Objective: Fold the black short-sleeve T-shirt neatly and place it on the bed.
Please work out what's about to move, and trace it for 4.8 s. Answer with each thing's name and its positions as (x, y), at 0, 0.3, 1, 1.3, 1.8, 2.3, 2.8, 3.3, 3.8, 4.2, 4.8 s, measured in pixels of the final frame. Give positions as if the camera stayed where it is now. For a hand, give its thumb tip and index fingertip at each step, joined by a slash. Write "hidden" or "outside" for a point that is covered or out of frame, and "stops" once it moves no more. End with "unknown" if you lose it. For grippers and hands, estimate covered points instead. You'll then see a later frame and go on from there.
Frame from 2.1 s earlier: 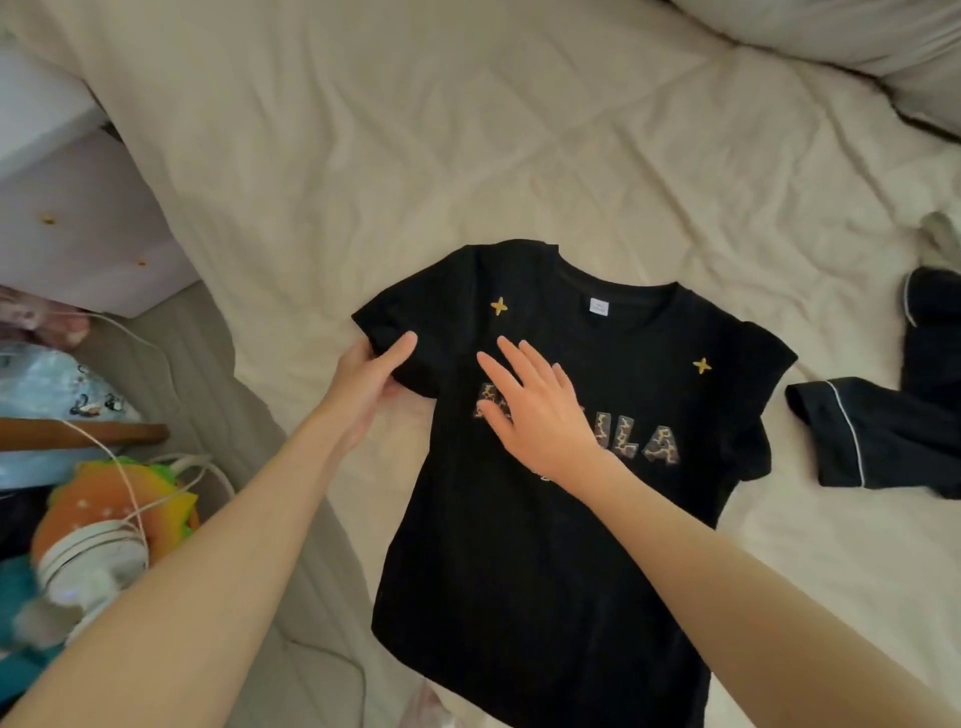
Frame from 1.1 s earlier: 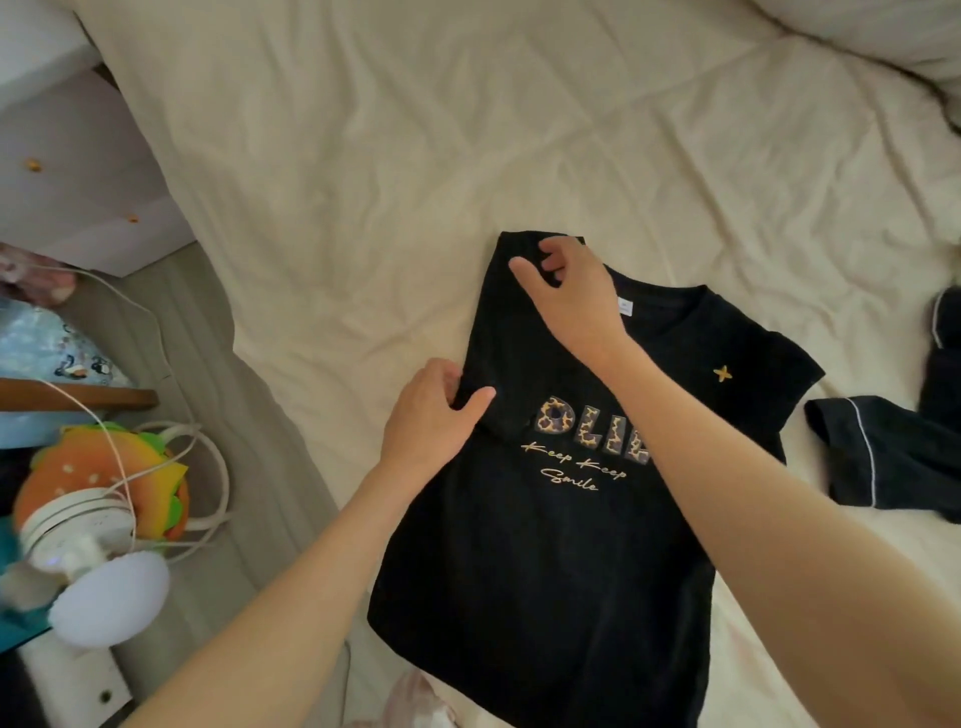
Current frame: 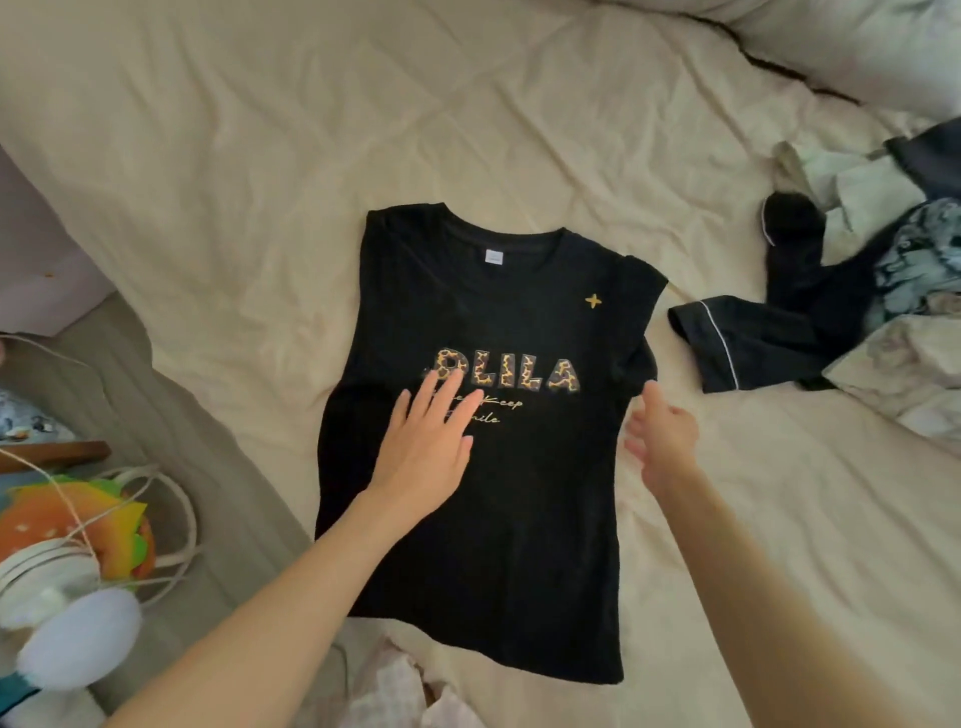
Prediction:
black T-shirt with leopard lettering: (488, 443) (488, 438) (478, 443) (478, 442) (477, 445) (480, 446) (480, 446) (477, 463) (474, 522) (489, 492) (486, 339)
left hand: (467, 427)/(475, 378) (498, 451)/(510, 403) (547, 289)/(510, 279) (583, 294)/(565, 293) (551, 308)/(542, 286) (452, 369)/(466, 313) (378, 484)/(324, 438) (328, 600)/(328, 587) (271, 661)/(275, 648) (242, 508)/(254, 524) (346, 229)/(349, 231)
right hand: (648, 386)/(635, 403) (647, 366)/(639, 367) (557, 454)/(555, 424) (569, 440)/(581, 367) (594, 443)/(579, 383) (571, 449)/(571, 395) (570, 577)/(586, 528) (595, 633)/(604, 650) (627, 697)/(619, 691) (712, 562)/(701, 569) (677, 289)/(662, 295)

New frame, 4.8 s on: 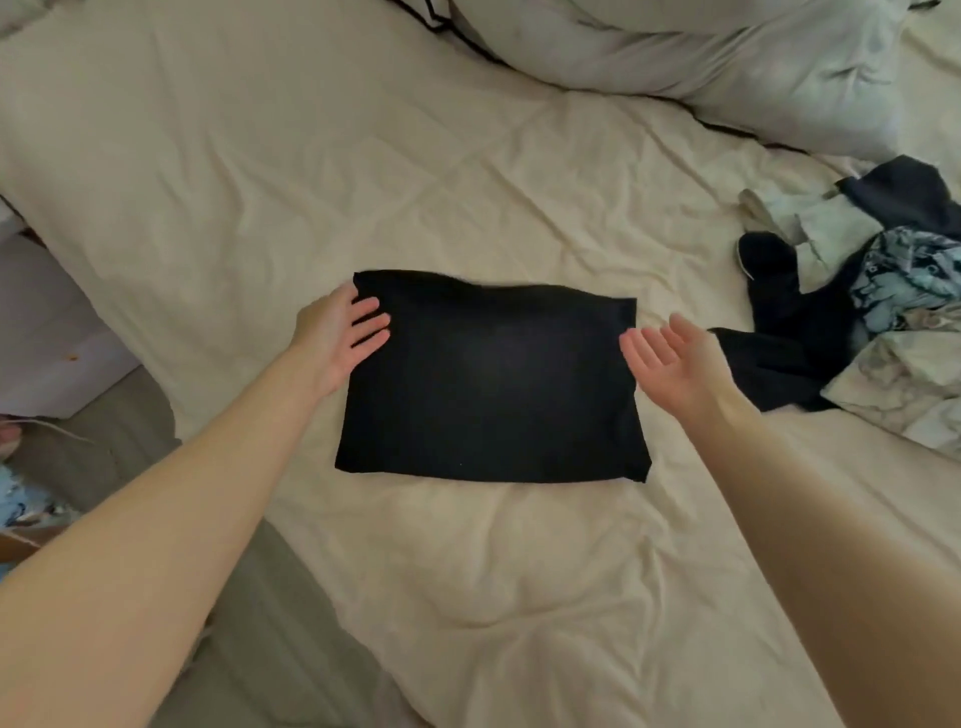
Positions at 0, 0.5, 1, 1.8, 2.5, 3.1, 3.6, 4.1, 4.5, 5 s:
black T-shirt with leopard lettering: (493, 383) (494, 379) (495, 381) (582, 378) (582, 383) (589, 424) (576, 398) (570, 404) (569, 408) (637, 520)
left hand: (359, 293)/(360, 295) (369, 429)/(351, 448) (361, 444)/(363, 448) (565, 470)/(566, 433) (496, 499)/(511, 477) (523, 442)/(526, 435) (547, 432)/(555, 382) (507, 375)/(490, 349) (504, 385)/(501, 384) (549, 465)/(552, 456)
right hand: (664, 321)/(652, 330) (616, 452)/(612, 447) (650, 455)/(662, 453) (638, 421)/(642, 432) (625, 426)/(646, 466) (652, 447)/(660, 466) (587, 440)/(585, 391) (632, 385)/(651, 397) (618, 400)/(632, 406) (710, 514)/(711, 509)

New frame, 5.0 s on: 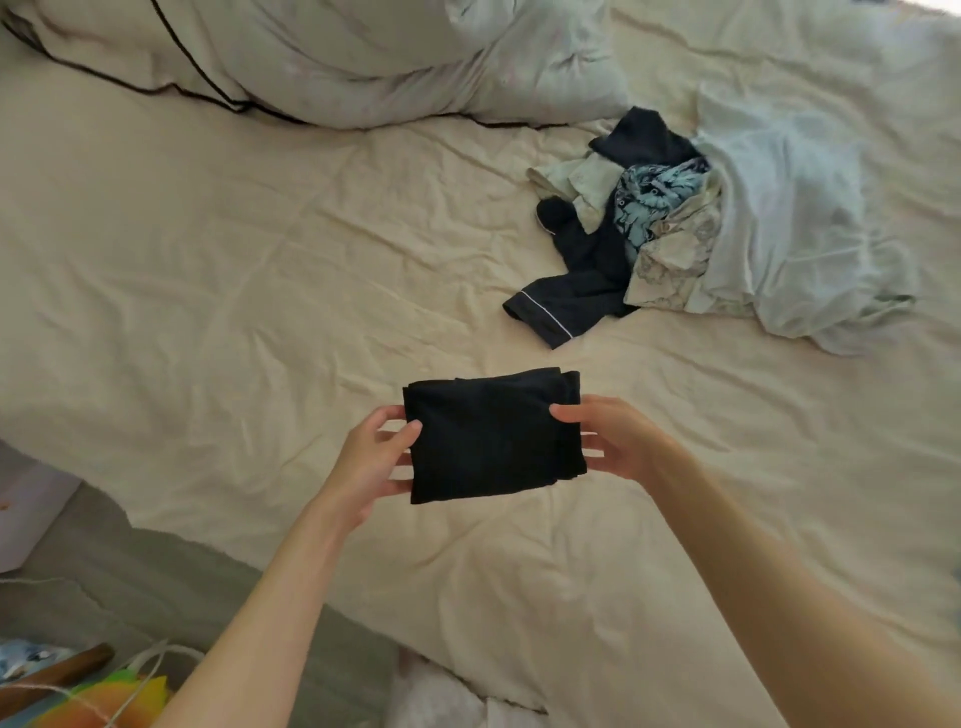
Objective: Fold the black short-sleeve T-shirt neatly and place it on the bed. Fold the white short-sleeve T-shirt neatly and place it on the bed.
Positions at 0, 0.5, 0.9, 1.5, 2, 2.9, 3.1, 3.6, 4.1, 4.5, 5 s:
black T-shirt with leopard lettering: (493, 435) outside outside outside outside outside stops
white T-shirt with bear print: (781, 218) (781, 218) (781, 218) (781, 218) (781, 218) (781, 218) (781, 218) (781, 218) (815, 213) (811, 222) (882, 252)
left hand: (418, 419)/(420, 412) (813, 727)/(811, 707) outside outside outside outside/(889, 704) outside/(788, 683) (745, 496)/(734, 415) (632, 401)/(643, 358) (656, 375)/(643, 362) (840, 375)/(842, 384)
right hand: (546, 414)/(554, 411) outside outside outside outside outside outside (930, 485)/(953, 423) (767, 301)/(787, 285) (783, 291)/(782, 310) (820, 416)/(838, 448)

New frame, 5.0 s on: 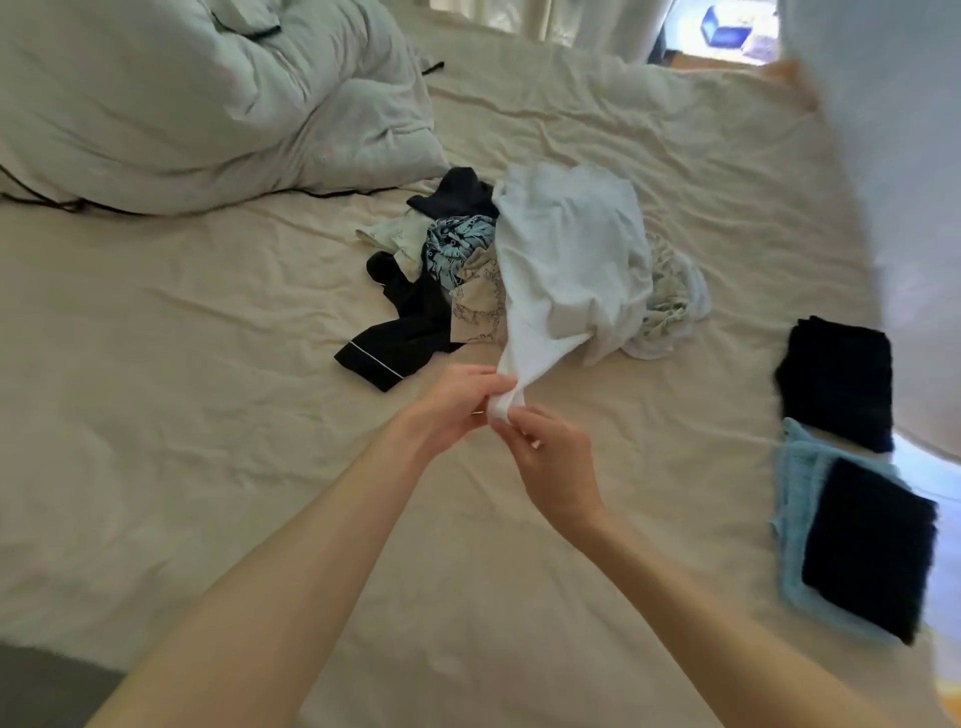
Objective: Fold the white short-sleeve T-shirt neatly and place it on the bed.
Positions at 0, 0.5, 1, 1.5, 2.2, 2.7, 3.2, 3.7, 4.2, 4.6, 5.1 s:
white T-shirt with bear print: (568, 270) (532, 429) (442, 584) (357, 512) (16, 586) outside outside outside outside outside outside
left hand: (518, 380)/(525, 388) outside/(417, 722) outside (109, 687)/(75, 498) unknown
right hand: (498, 419)/(515, 445) (435, 489)/(465, 501) (427, 650)/(436, 659) (335, 452)/(280, 525) unknown

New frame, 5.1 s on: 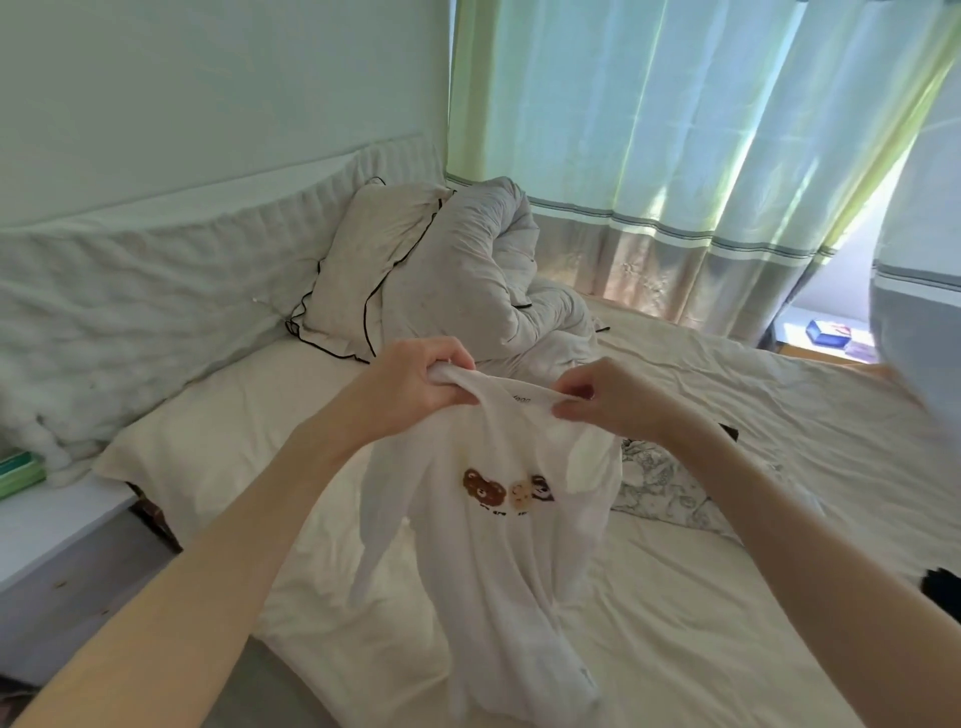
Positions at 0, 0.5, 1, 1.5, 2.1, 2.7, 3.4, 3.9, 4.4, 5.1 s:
white T-shirt with bear print: (495, 525) (467, 530) (471, 509) (445, 507) (385, 564) outside outside (427, 515) (420, 520) (426, 550)
left hand: (482, 393)/(475, 381) (372, 398)/(360, 394) (387, 405)/(389, 384) (329, 422)/(334, 423) (260, 361)/(251, 359) (253, 500)/(241, 544) (282, 510)/(238, 522) (330, 393)/(308, 402) (350, 429)/(342, 410) (351, 613)/(349, 630)
right hand: (556, 409)/(563, 417) (561, 345)/(542, 340) (503, 296)/(486, 300) (566, 311)/(555, 311) (595, 329)/(608, 350) (728, 460)/(742, 479) (826, 384)/(827, 423) (515, 363)/(528, 375) (467, 409)/(474, 401) (514, 577)/(520, 561)

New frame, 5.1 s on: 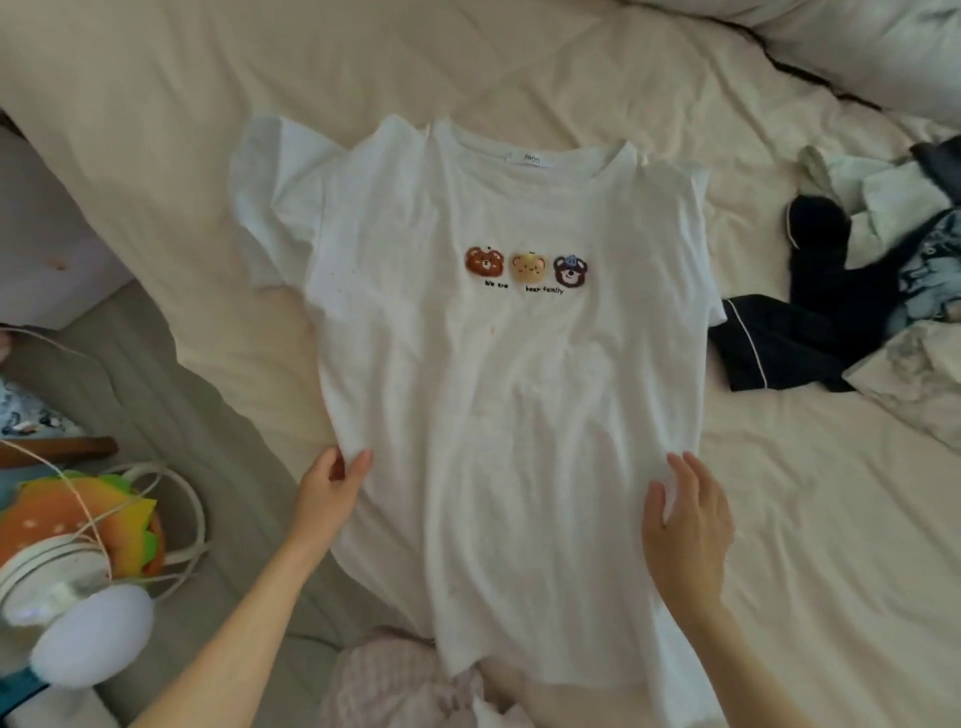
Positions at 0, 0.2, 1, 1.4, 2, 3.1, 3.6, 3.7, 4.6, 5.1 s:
white T-shirt with bear print: (510, 398) (508, 413) (513, 504) (519, 525) (552, 531) (482, 414) (524, 455) (520, 451) (507, 420) (536, 449)
left hand: (366, 454)/(361, 471) (374, 514)/(370, 514) (229, 654)/(235, 638) (265, 716)/(239, 689) (313, 632)/(315, 610) (175, 233)/(175, 249) (380, 381)/(397, 369) (352, 359)/(359, 341) (226, 270)/(245, 254) (431, 382)/(430, 343)
right hand: (657, 492)/(674, 464) (682, 585)/(712, 567) (820, 654)/(808, 649) (806, 694)/(812, 688) (576, 616)/(598, 552) (328, 351)/(349, 296) (483, 317)/(461, 328) (493, 329)/(489, 341) (388, 233)/(364, 203) (530, 291)/(511, 263)

